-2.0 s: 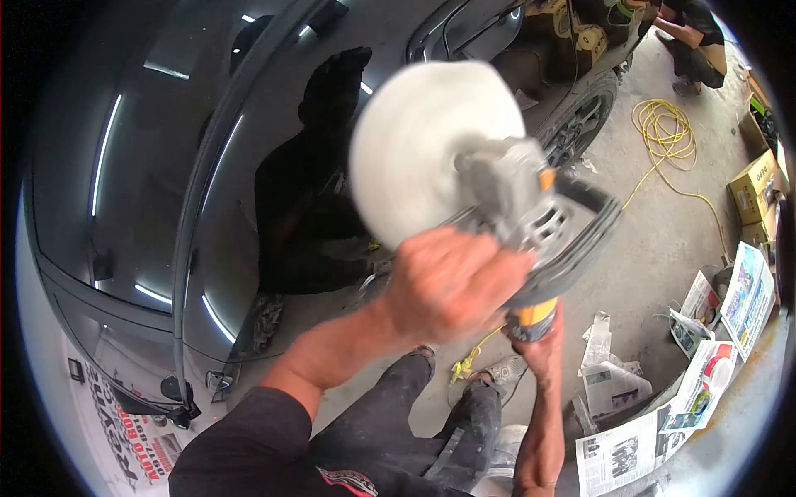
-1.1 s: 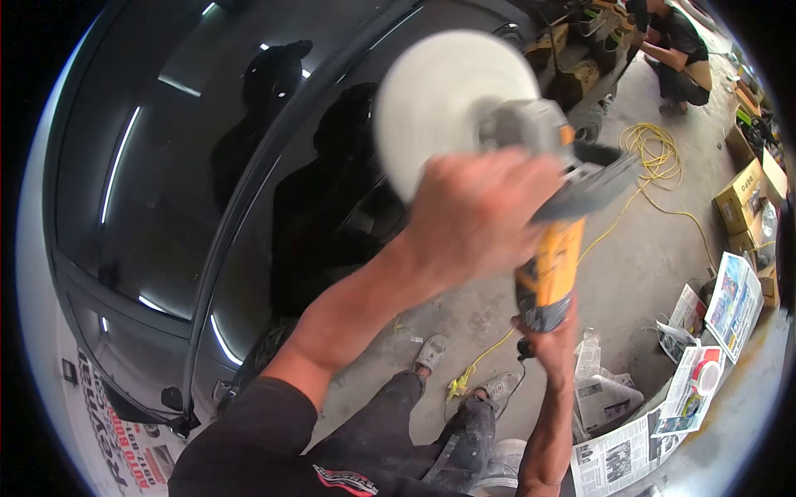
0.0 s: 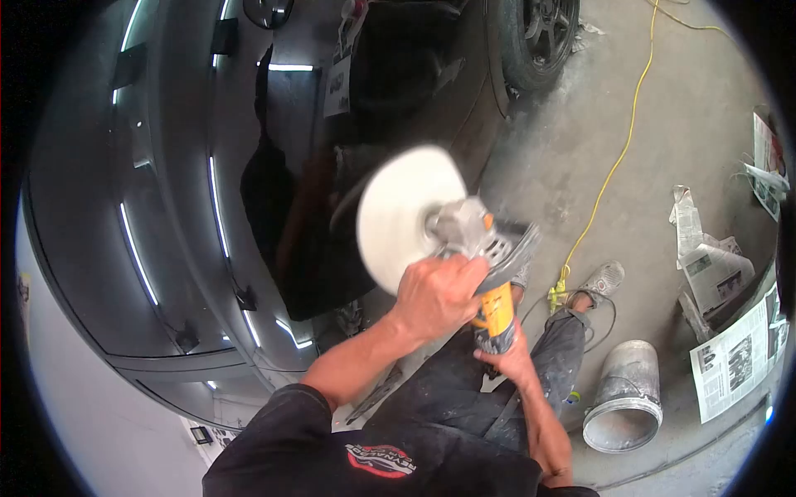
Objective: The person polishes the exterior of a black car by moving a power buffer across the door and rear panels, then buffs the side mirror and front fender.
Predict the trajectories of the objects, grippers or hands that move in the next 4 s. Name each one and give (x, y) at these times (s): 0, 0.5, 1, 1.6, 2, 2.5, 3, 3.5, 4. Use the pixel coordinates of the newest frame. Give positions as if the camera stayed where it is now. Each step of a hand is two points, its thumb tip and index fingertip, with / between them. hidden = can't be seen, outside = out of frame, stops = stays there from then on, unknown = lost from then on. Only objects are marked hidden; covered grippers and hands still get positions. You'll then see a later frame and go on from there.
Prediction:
yellow power buffer with white pad: (463, 236) (459, 263) (494, 215) (478, 241) (488, 121) (436, 175) (477, 154) (517, 62) (523, 91)
left hand: (471, 284)/(470, 278) (469, 300)/(466, 300) (499, 250)/(500, 247) (487, 276)/(487, 268) (500, 170)/(492, 167) (427, 263)/(417, 255) (486, 215)/(481, 211) (540, 78)/(531, 62) (547, 96)/(544, 76)
right hand: (473, 352)/(497, 313) (469, 363)/(487, 329) (488, 325)/(505, 297) (480, 345)/(497, 315) (516, 279)/(542, 234) (505, 325)/(529, 270) (553, 286)/(568, 232) (574, 226)/(595, 174) (575, 254)/(595, 200)

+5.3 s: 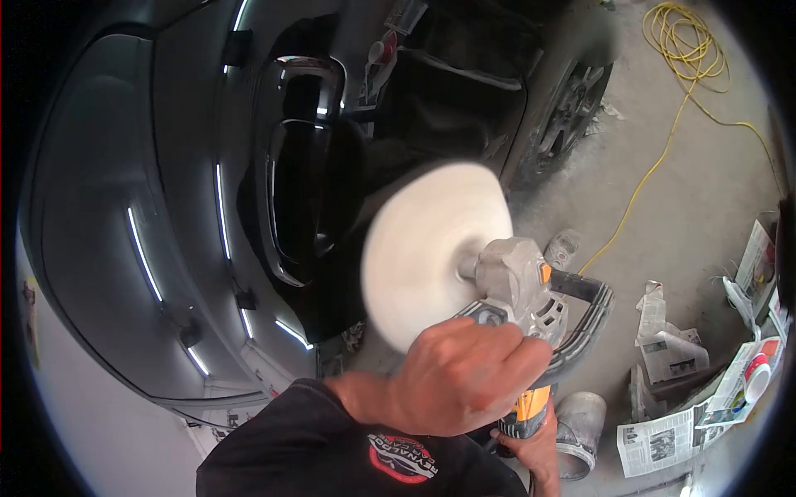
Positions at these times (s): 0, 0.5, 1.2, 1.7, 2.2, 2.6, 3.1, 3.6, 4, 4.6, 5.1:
yellow power buffer with white pad: (512, 283) (516, 276) (530, 255) (528, 263) (560, 183) (557, 217) (418, 342) outside (534, 252) (564, 220) (651, 191)
left hand: (525, 360)/(518, 363) (546, 357)/(546, 347) (550, 347)/(546, 342) (546, 356)/(543, 353) (582, 462)/(554, 496) (607, 345)/(612, 345) outside unknown
right hand: (491, 432)/(528, 392) (479, 446)/(515, 402) (483, 433)/(525, 392) (497, 431)/(536, 388) (527, 423)/(576, 369) (510, 430)/(550, 378) (484, 478)/(536, 430) (528, 444)/(600, 371) (502, 428)/(539, 383) (510, 407)/(541, 368) (589, 318)/(606, 282)

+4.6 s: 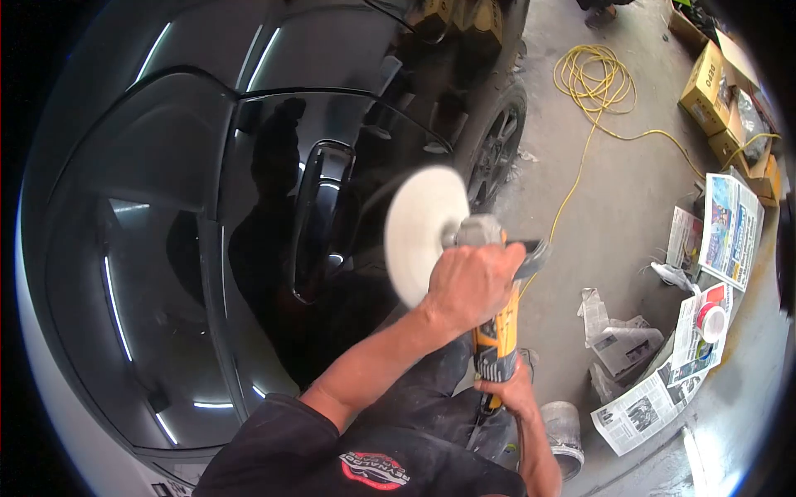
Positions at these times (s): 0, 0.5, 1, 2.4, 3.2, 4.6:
yellow power buffer with white pad: (479, 236) (531, 206) (476, 256) (407, 312) (399, 337) (374, 362)
left hand: (507, 270)/(503, 265) (549, 154)/(549, 143) (502, 292)/(501, 288) (418, 394)/(422, 396) (378, 430)/(371, 436) (380, 423)/(373, 426)
right hand: (477, 383)/(492, 350) (514, 299)/(522, 275) (461, 377)/(473, 347) (440, 412)/(455, 372) (450, 436)/(476, 393) (429, 426)/(442, 401)

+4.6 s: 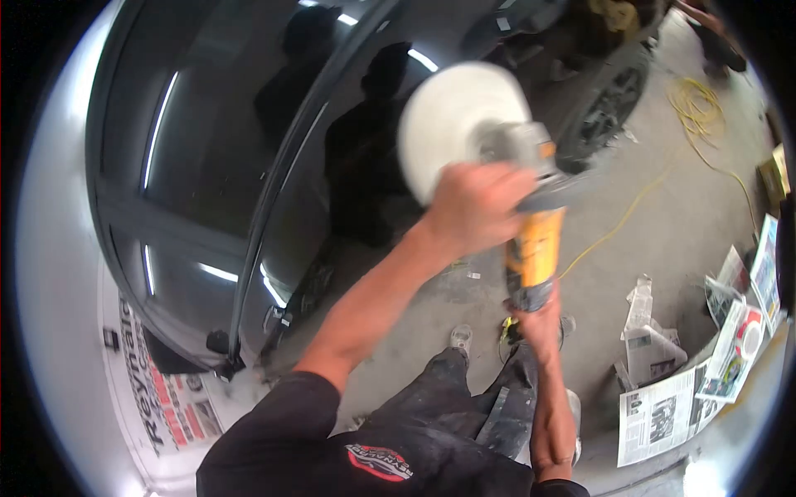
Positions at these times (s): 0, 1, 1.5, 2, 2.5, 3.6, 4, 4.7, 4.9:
yellow power buffer with white pad: (516, 152) (385, 315) (467, 247) (392, 301) (432, 211) (313, 258) (311, 209) (301, 276) (322, 246)
left hand: (520, 203)/(518, 195) (380, 346)/(378, 342) (464, 280)/(458, 279) (381, 341)/(379, 336) (412, 266)/(396, 266) (278, 300)/(268, 301) (280, 265)/(266, 258) (266, 319)/(257, 315) (291, 288)/(282, 283)
right hand: (507, 303)/(533, 274) (375, 386)/(394, 371) (439, 332)/(461, 314) (405, 369)/(424, 349) (438, 321)/(464, 298) (363, 359)/(387, 333) (374, 345)/(398, 316) (330, 368)/(358, 350) (343, 346)/(370, 331)

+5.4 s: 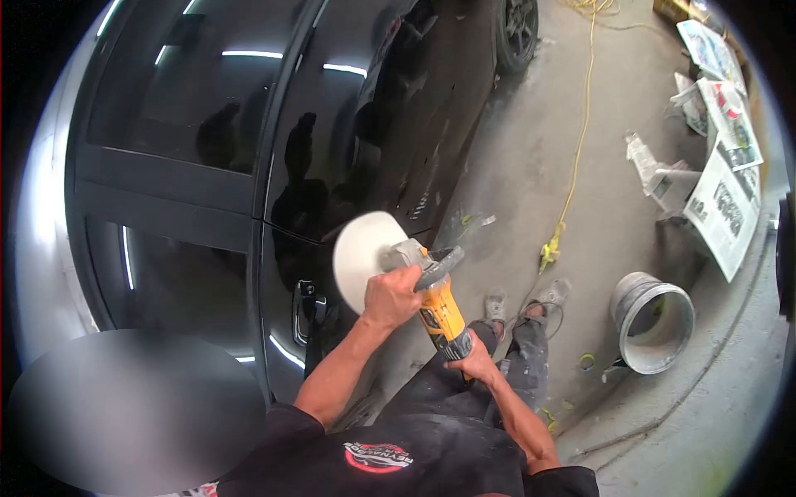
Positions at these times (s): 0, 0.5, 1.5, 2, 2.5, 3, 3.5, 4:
yellow power buffer with white pad: (410, 261) (443, 204) (463, 274) (455, 251) (414, 288) (401, 284) (447, 239) (460, 208)
left hand: (418, 283)/(413, 279) (454, 227)/(451, 221) (474, 254)/(474, 250) (469, 262)/(468, 259) (429, 309)/(430, 301) (421, 310)/(421, 301) (459, 257)/(461, 250) (475, 223)/(475, 217)
right hand: (443, 365)/(454, 335) (454, 318)/(465, 293) (453, 330)/(457, 315) (454, 338)/(456, 323) (436, 369)/(443, 343) (432, 364)/(440, 336) (446, 331)/(454, 312) (459, 306)/(468, 288)

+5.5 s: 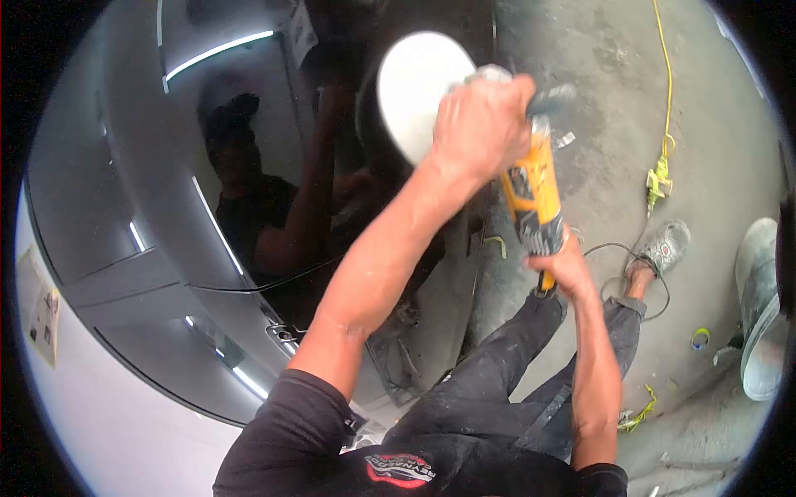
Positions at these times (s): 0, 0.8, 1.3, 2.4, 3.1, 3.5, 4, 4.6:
yellow power buffer with white pad: (522, 162) (548, 119) (536, 227) outside (559, 44) (562, 162) (578, 116) (577, 125)
left hand: (518, 114)/(517, 99) (550, 76)/(549, 67) (548, 191)/(548, 185) outside (570, 11)/(569, 10) (575, 129)/(572, 128) (578, 82)/(570, 74) (585, 70)/(578, 54)
right hand: (525, 263)/(537, 227) (547, 222)/(553, 194) (531, 330)/(536, 305) (573, 77)/(578, 65) (568, 142)/(571, 130) (558, 256)/(559, 240) (580, 235)/(585, 205) (577, 256)/(586, 207)

